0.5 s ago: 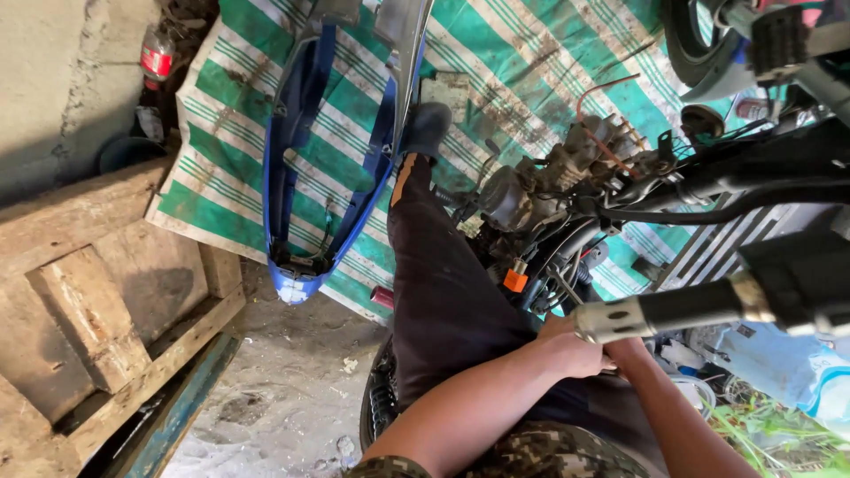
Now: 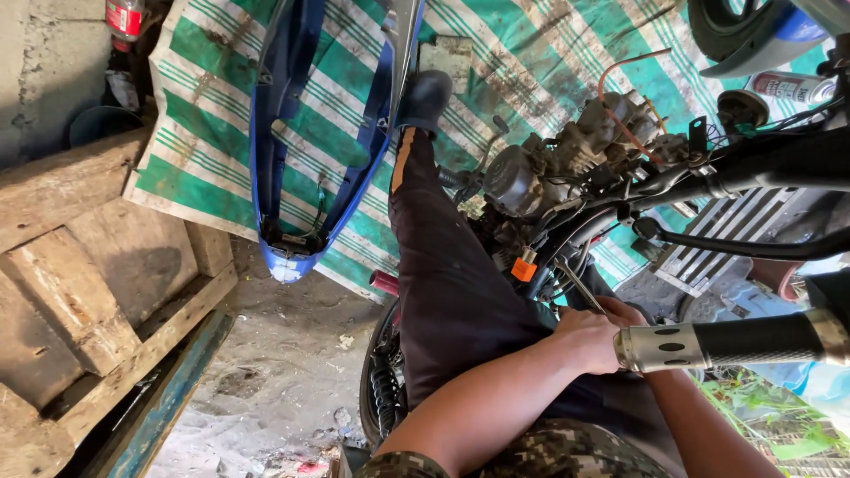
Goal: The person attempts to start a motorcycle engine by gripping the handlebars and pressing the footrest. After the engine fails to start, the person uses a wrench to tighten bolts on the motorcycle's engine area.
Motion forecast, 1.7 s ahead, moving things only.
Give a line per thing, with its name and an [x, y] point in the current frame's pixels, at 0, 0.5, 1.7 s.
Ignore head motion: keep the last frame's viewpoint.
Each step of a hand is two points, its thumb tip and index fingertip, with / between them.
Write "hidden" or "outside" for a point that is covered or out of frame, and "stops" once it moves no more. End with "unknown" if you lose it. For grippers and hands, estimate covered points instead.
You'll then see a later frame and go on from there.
metal wrench: [580, 287] [581, 288] [555, 240]
left hand: [617, 355]/[605, 333] [616, 358]/[604, 349] [633, 356]/[617, 353]
right hand: [586, 311]/[579, 300] [597, 312]/[586, 298] [560, 250]/[555, 253]

